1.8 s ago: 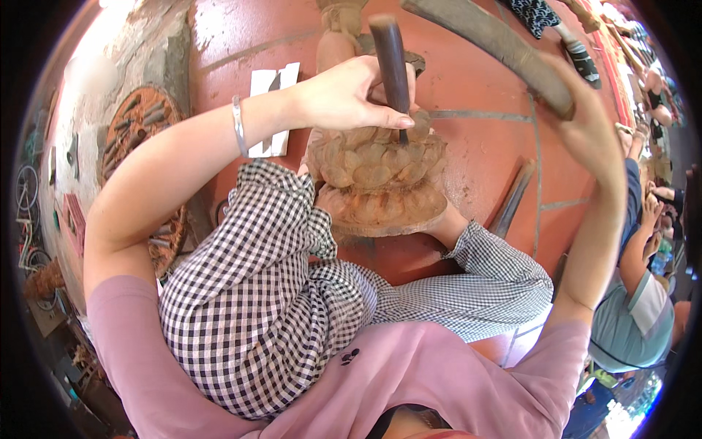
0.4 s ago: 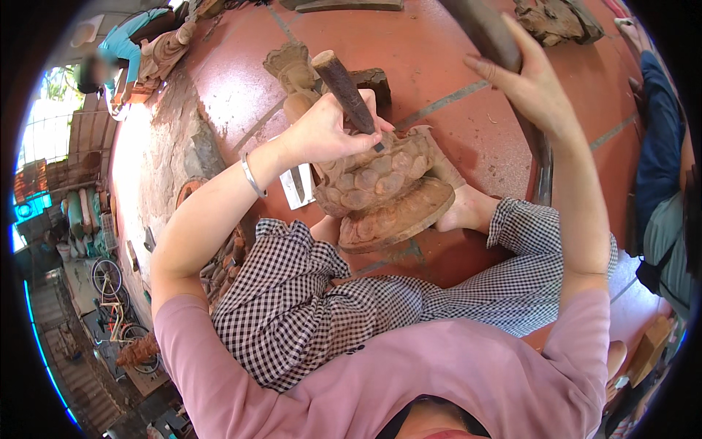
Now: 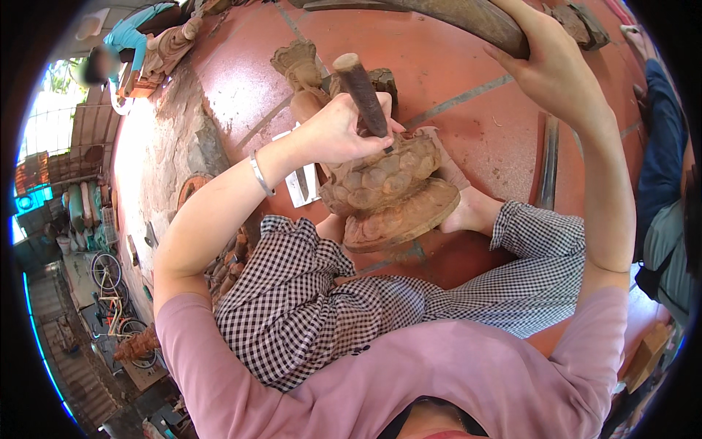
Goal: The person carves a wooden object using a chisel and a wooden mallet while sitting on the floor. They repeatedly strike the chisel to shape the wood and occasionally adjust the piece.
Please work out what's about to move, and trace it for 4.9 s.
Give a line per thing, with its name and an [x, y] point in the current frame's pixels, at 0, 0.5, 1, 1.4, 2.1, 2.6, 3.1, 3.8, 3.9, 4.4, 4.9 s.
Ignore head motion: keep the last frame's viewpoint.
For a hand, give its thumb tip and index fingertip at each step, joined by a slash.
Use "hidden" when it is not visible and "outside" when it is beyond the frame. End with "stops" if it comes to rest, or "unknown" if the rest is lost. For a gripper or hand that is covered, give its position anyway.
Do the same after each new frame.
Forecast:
dark-handled flat chisel: [365, 101] [383, 98] [398, 98] [375, 92] [384, 93] [383, 90] [400, 87] [393, 88] [393, 90] stops
long wooden bar mallet: [499, 31] [477, 27] [484, 55] [490, 57] [486, 28] [477, 40] [496, 42] [492, 55] [495, 48] [516, 37] [505, 40]
left hand: [389, 142]/[378, 133] [390, 140]/[381, 130] [391, 145]/[393, 125] [396, 131]/[389, 119] [398, 133]/[389, 123] [399, 132]/[393, 119] [404, 128]/[398, 115] [400, 134]/[395, 114] [400, 135]/[395, 119] [395, 134]/[396, 119] [395, 141]/[395, 123]
right hand: [510, 53]/outside [516, 55]/outside [526, 81]/[490, 29] [508, 90]/[487, 36] [516, 64]/outside [515, 56]/[473, 3] [518, 66]/[484, 8] [515, 94]/[491, 40] [513, 90]/[494, 34] [509, 61]/[497, 2] [507, 67]/outside

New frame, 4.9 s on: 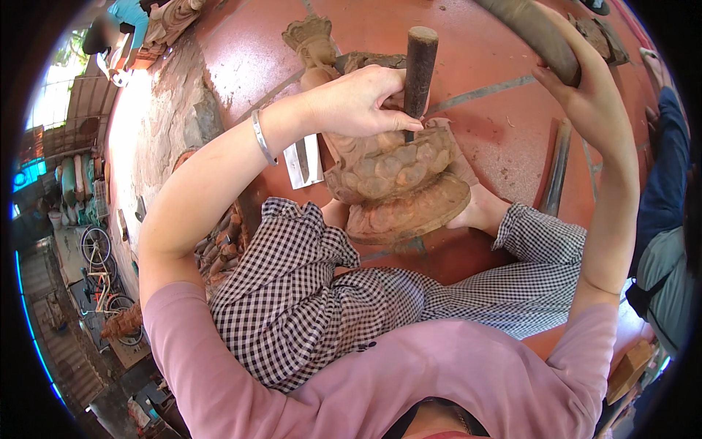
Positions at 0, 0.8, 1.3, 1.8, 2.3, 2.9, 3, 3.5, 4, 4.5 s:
dark-handled flat chisel: [418, 80] [420, 79] [426, 82] [384, 29] [409, 54] [435, 97] [439, 99] [430, 97] [415, 95] [346, 65]
long wooden bar mallet: [551, 46] [554, 53] [522, 51] [510, 134] [481, 170] [503, 179] stops
left hand: [415, 129]/[417, 110] [415, 129]/[419, 110] [415, 128]/[416, 111] [410, 47]/[412, 37] [432, 86]/[427, 58] [432, 81]/[444, 82] [433, 80]/[447, 83] [424, 82]/[437, 77] [432, 106]/[435, 89] [378, 68]/[372, 66]
right hand: [546, 73]/outside [541, 78]/[543, 25] [544, 88]/[529, 24] [495, 151]/[510, 116] [477, 140]/[472, 131] [509, 152]/[476, 158] [512, 153]/[478, 158] [498, 159]/[467, 159] [469, 164]/[466, 150] [488, 138]/[486, 149]

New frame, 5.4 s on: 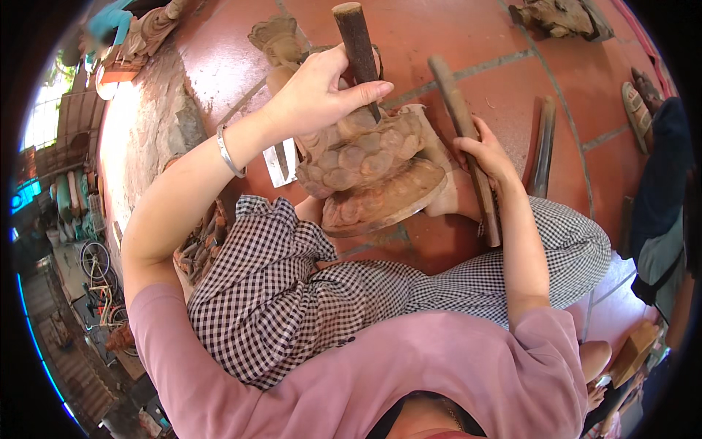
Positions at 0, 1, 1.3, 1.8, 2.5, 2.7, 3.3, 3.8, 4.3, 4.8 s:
dark-handled flat chisel: [361, 57] [378, 59] [393, 58] [385, 57] [363, 50] [365, 59] [374, 62] stops
long wooden bar mallet: [469, 148] [533, 50] [544, 55] [540, 48] [525, 71] [534, 69] [518, 54] [516, 58] [529, 54] [557, 40]
left hand: [383, 89]/[372, 77] [395, 93]/[378, 84] [400, 94]/[384, 83] [396, 94]/[380, 85] [390, 76]/[383, 73] [385, 94]/[381, 84] [390, 99]/[381, 85] [390, 99]/[386, 82] [390, 99]/[385, 83] [390, 101]/[381, 87]
right hand: [455, 143]/[461, 116] [514, 54]/outside [522, 67]/[521, 7] [528, 74]/[512, 8] [519, 97]/[521, 47] [518, 91]/[525, 47] [521, 69]/[509, 1] [524, 76]/[513, 3] [527, 72]/outside [550, 46]/outside

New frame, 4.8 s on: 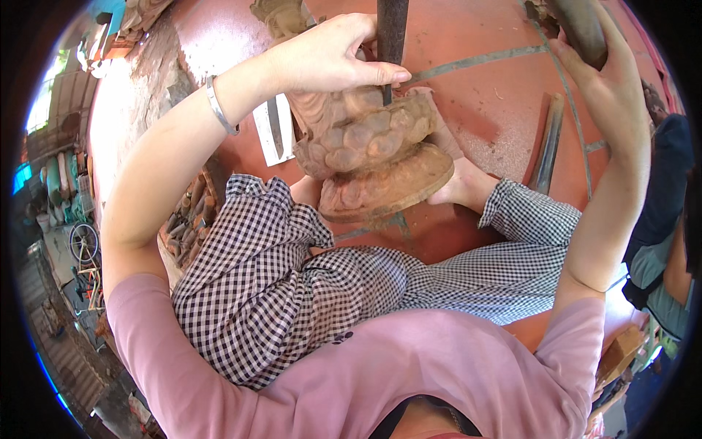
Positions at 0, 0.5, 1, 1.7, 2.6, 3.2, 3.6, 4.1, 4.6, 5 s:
dark-handled flat chisel: [391, 38] [368, 39] [375, 40] [379, 39] [382, 42] [368, 76] [349, 71] [360, 41] [349, 3] [244, 91]
long wooden bar mallet: [587, 38] [549, 48] [571, 41] [550, 41] [557, 40] [482, 134] [477, 146] stops
left hand: [399, 79]/[390, 64] [396, 77]/[386, 69] [397, 79]/[381, 71] [397, 80]/[384, 66] [405, 85]/[398, 65] [379, 104]/[357, 74] [368, 103]/[352, 80] [379, 42]/[353, 78] [354, 0]/[356, 27] outside/[306, 13]
right hand: [573, 43]/outside [542, 66]/[536, 2] [541, 57]/outside [542, 52]/outside [542, 57]/[543, 2] [466, 135]/[472, 126] [462, 134]/[466, 134] [465, 129]/[468, 134] stops

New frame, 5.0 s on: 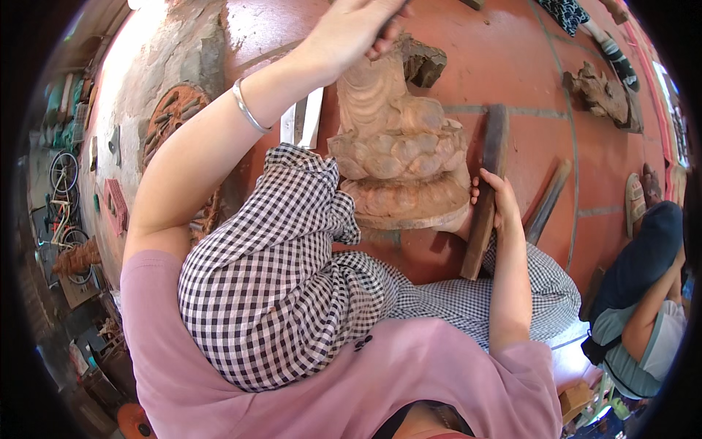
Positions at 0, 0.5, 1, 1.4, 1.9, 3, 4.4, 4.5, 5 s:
dark-handled flat chisel: [302, 65] [216, 113] [181, 142] hidden hidden hidden hidden hidden hidden
dark-handled narrow gouge: hidden hidden hidden hidden hidden [159, 70] [460, 107] [463, 112] [492, 152]
carved wooden Buddha statue on lotus base: [388, 123] [386, 121] [386, 121] [386, 121] [386, 121] [386, 121] [402, 129] [400, 136] [400, 136]
left hand: outside/[401, 18] [218, 61]/[214, 64] [185, 138]/[180, 129] [173, 149]/[165, 151] [175, 148]/[176, 147] [154, 72]/[162, 63] [474, 103]/[470, 97] [479, 125]/[477, 108] [481, 174]/[495, 145]
right hand: [483, 170]/[482, 174] [485, 169]/[482, 171] [489, 169]/[483, 162] [487, 169]/[480, 161] [487, 168]/[480, 161] [484, 164]/[476, 158] [460, 181]/[454, 176] [474, 173]/[473, 170] [485, 176]/[511, 157]

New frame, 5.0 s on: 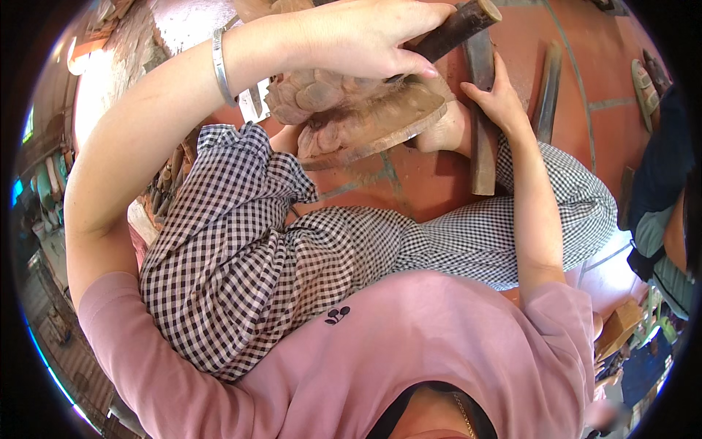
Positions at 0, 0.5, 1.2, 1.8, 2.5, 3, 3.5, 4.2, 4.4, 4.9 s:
dark-handled narrow gouge: [439, 41] [443, 49] [435, 66] [410, 48] [390, 5] outside outside outside outside outside
long wooden bar mallet: [482, 99] [584, 76] [578, 88] [551, 71] [574, 75] [525, 66] [527, 80] [520, 75] stops
carved wooden Buddha statue on lotus base: [329, 75] [329, 75] [329, 75] [329, 75] [329, 75] [329, 75] [329, 75] [309, 57] [303, 52] [314, 58]
left hand: [435, 70]/[442, 33] [435, 79]/[445, 35] [427, 90]/[449, 41] [420, 68]/[420, 45] [406, 36]/[406, 9] outside outside outside outside outside
right hand: [465, 82]/[490, 54] [572, 70]/[559, 34] [541, 93]/[557, 65] [536, 89]/[545, 57] [540, 83]/[549, 60] [496, 63]/[523, 47] [485, 69]/[505, 53] [429, 132]/[419, 96] [424, 137]/[419, 97] [430, 60]/[431, 29]

